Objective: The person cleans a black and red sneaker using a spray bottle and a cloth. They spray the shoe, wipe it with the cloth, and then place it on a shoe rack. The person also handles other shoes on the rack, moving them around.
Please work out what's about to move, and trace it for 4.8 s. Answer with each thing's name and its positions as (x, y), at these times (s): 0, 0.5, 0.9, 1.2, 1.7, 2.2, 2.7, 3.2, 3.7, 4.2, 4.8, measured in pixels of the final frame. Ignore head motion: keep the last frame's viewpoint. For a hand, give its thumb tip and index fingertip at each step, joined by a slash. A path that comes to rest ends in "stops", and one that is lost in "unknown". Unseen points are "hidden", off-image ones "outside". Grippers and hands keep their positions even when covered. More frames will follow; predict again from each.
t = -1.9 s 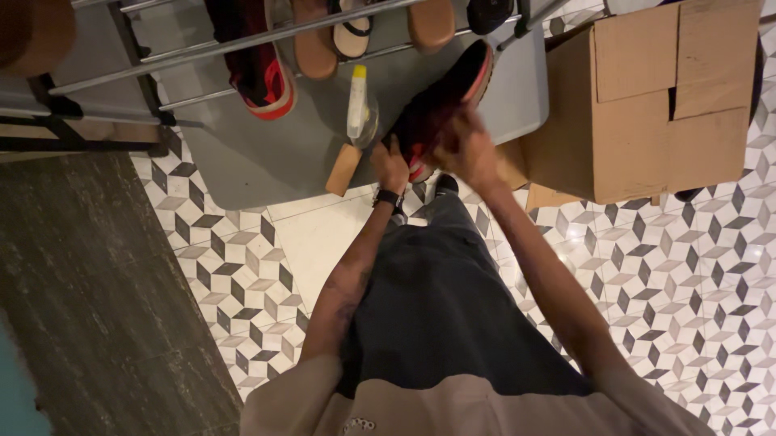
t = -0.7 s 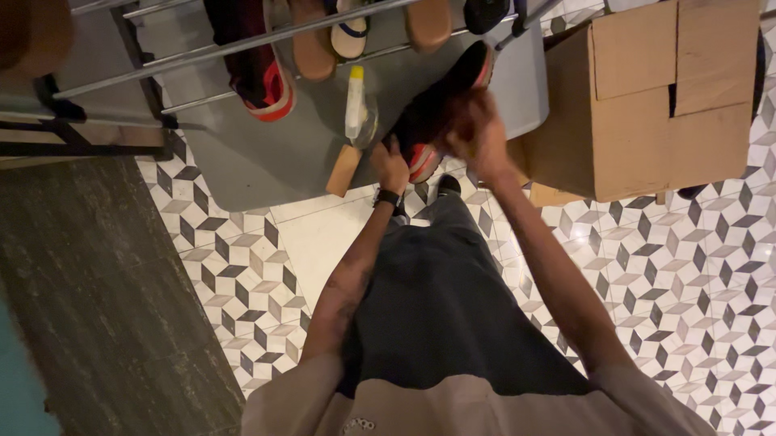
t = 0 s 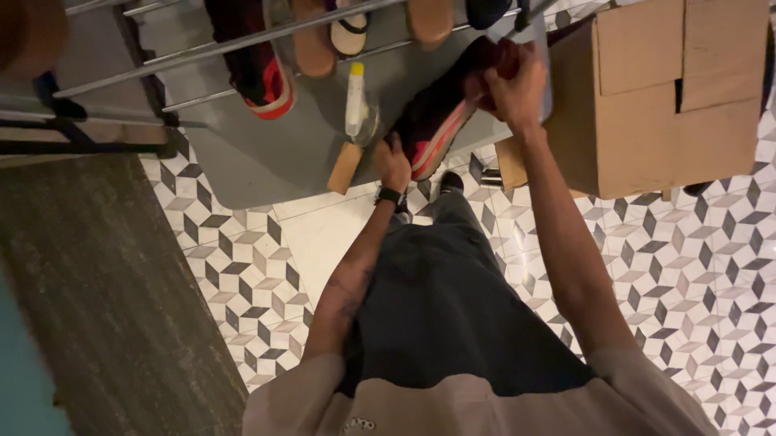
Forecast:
maroon striped cloth: (497, 70) (430, 152) (461, 123) (468, 110) (457, 130) (435, 151) (484, 93) (425, 169) (497, 77) (437, 147) (490, 85)
right hand: (490, 70)/(503, 55) (429, 169)/(437, 151) (455, 133)/(466, 111) (459, 124)/(473, 102) (452, 138)/(460, 114) (434, 162)/(439, 143) (472, 109)/(489, 82) (426, 184)/(426, 161) (489, 79)/(502, 62) (434, 157)/(440, 143) (482, 97)/(499, 72)

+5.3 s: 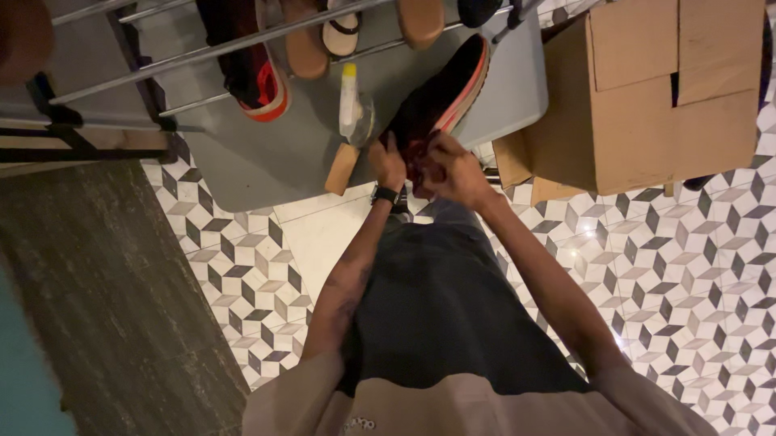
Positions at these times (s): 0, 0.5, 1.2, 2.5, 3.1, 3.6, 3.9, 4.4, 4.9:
black and red sneaker: (438, 103) (437, 106) (448, 93) (463, 84) (460, 86) (453, 84) stops
maroon striped cloth: (423, 165) (485, 88) (447, 169) (499, 172) (471, 161) (472, 157) (477, 141) (469, 152) (476, 175)
left hand: (391, 132)/(386, 130) (392, 135)/(390, 135) (399, 122)/(402, 136) (441, 139)/(439, 130) (462, 130)/(455, 125) (462, 132)/(456, 128) (464, 131)/(456, 128) (464, 131)/(458, 127) (467, 123)/(459, 123)
right hand: (428, 180)/(429, 157) (478, 98)/(492, 72) (452, 171)/(454, 151) (519, 162)/(514, 153) (465, 161)/(477, 146) (468, 150)/(479, 138) (483, 125)/(492, 118) (478, 136)/(485, 133) (472, 163)/(476, 152)

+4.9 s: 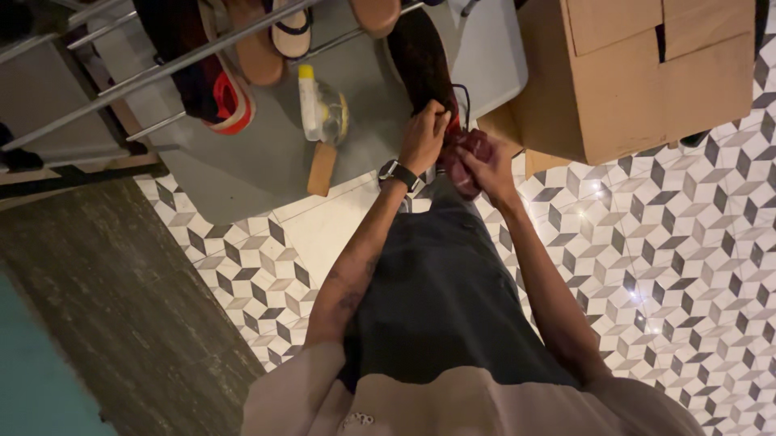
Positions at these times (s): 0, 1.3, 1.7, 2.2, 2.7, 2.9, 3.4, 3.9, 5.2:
black and red sneaker: (426, 73) (415, 80) (420, 84) (423, 82) (426, 79) (433, 77) (433, 80) (444, 75) (441, 73)
maroon striped cloth: (464, 162) (401, 168) (379, 166) (381, 152) (385, 149) (385, 143) (391, 138) (380, 122) (397, 133)
left hand: (449, 110)/(441, 110) (392, 169)/(392, 159) (387, 168)/(370, 151) (395, 155)/(380, 137) (397, 154)/(379, 135) (400, 146)/(382, 122) (403, 137)/(389, 117) (401, 123)/(385, 95) (438, 158)/(433, 123)
right hand: (459, 151)/(463, 139) (432, 139)/(421, 132) (422, 162)/(438, 107) (426, 142)/(424, 129) (419, 132)/(448, 71) (441, 112)/(473, 74) (430, 135)/(464, 95) (459, 121)/(469, 89) (463, 109)/(450, 106)

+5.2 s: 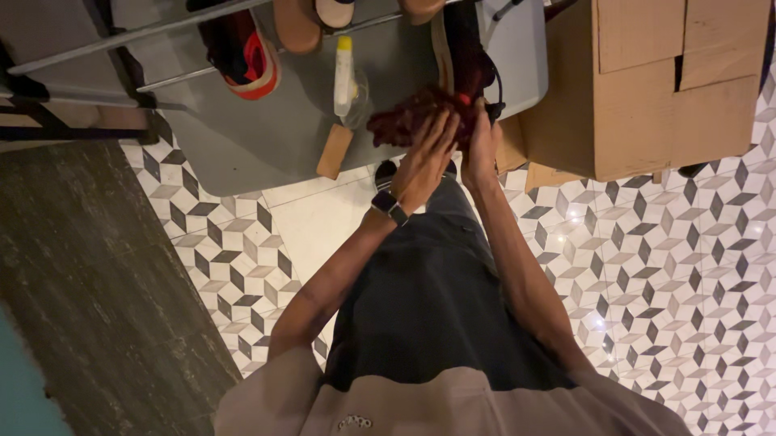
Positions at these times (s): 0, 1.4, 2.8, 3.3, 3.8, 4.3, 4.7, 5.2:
black and red sneaker: (463, 68) (470, 61) (447, 106) (460, 104) (450, 116) (444, 115) (455, 109) (452, 107)
maroon striped cloth: (415, 120) (415, 114) (392, 95) (409, 109) (401, 71) (401, 52) (403, 90) (392, 84)
left hand: (451, 151)/(452, 115) (458, 132)/(447, 98) (423, 57)/(417, 47) (432, 79)/(428, 72) (414, 50)/(413, 40) (413, 33)/(413, 21) (426, 71)/(423, 50) (421, 58)/(417, 36)
right hand: (482, 106)/(468, 102) (492, 96)/(462, 93) (464, 151)/(458, 147) (472, 146)/(468, 143) (468, 167)/(471, 156) (463, 170)/(470, 156) (473, 159)/(471, 152) (468, 158)/(470, 151)

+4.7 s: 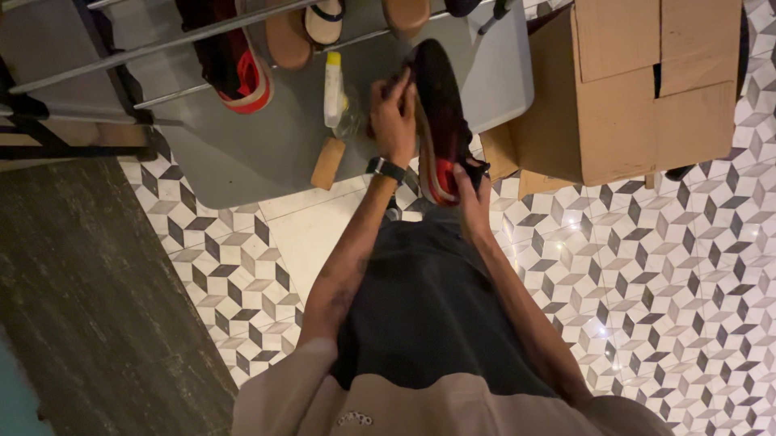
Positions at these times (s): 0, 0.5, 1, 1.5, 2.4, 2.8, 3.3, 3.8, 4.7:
black and red sneaker: (441, 121) (439, 119) (457, 97) (440, 102) (448, 93) (464, 77) (456, 89) (455, 81) (447, 66)
maroon striped cloth: (390, 104) (378, 105) (399, 150) (388, 118) (398, 127) (406, 174) (395, 157) (409, 175) (398, 161)
left hand: (412, 86)/(408, 67) (406, 74)/(401, 53) (440, 126)/(438, 108) (408, 92)/(405, 72) (430, 102)/(426, 83) (448, 156)/(450, 132) (434, 123)/(435, 104) (446, 163)/(451, 138) (431, 150)/(437, 130)
right hand: (461, 168)/(459, 162) (456, 168)/(458, 161) (474, 143)/(471, 138) (460, 150)/(453, 147) (463, 137)/(456, 134) (480, 121)/(478, 124) (470, 130)/(465, 126) (475, 102)/(457, 110) (465, 91)/(437, 87)

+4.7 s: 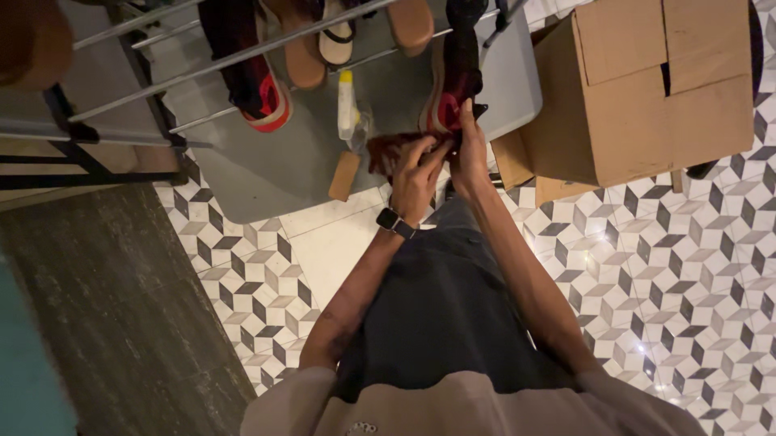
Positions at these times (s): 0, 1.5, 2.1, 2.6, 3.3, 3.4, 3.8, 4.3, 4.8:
black and red sneaker: (453, 82) (518, 135) (504, 84) outside hidden hidden hidden hidden hidden
maroon striped cloth: (398, 153) (399, 47) stops
left hand: (441, 161)/(446, 141) (474, 160)/(448, 120) (555, 244)/(484, 155) outside outside outside outside (457, 62)/(460, 3) (355, 140)/(339, 103)
right hand: (472, 104)/(446, 103) (549, 180)/(536, 175) (563, 172)/(566, 112) outside unknown

